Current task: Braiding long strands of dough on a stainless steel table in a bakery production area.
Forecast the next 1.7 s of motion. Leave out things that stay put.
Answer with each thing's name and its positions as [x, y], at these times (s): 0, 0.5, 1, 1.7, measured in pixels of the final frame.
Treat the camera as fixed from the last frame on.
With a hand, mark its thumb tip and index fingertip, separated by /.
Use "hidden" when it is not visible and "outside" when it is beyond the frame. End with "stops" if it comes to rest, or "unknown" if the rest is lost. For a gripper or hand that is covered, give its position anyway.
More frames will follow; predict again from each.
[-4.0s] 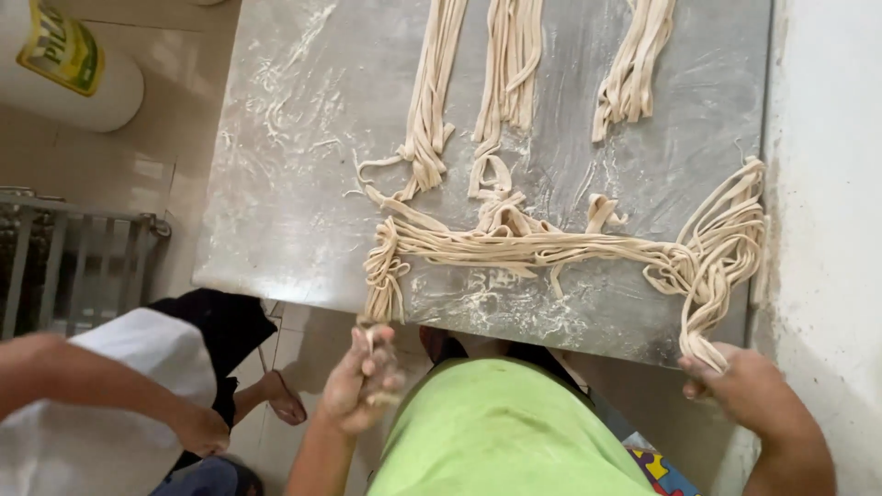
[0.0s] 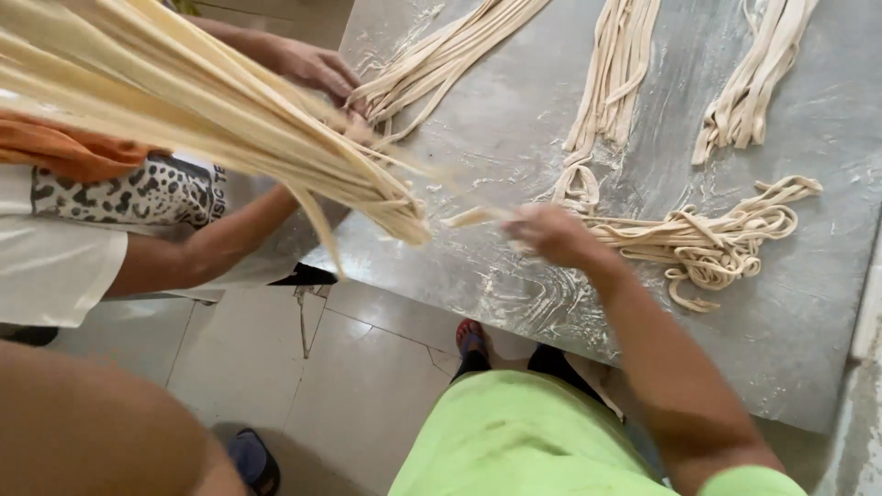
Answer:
tangled bundle of dough strands: [696, 241] [732, 230] [777, 213] [696, 246]
right hand: [521, 236]/[513, 234] [864, 261]/[878, 284] outside [572, 354]/[562, 335]

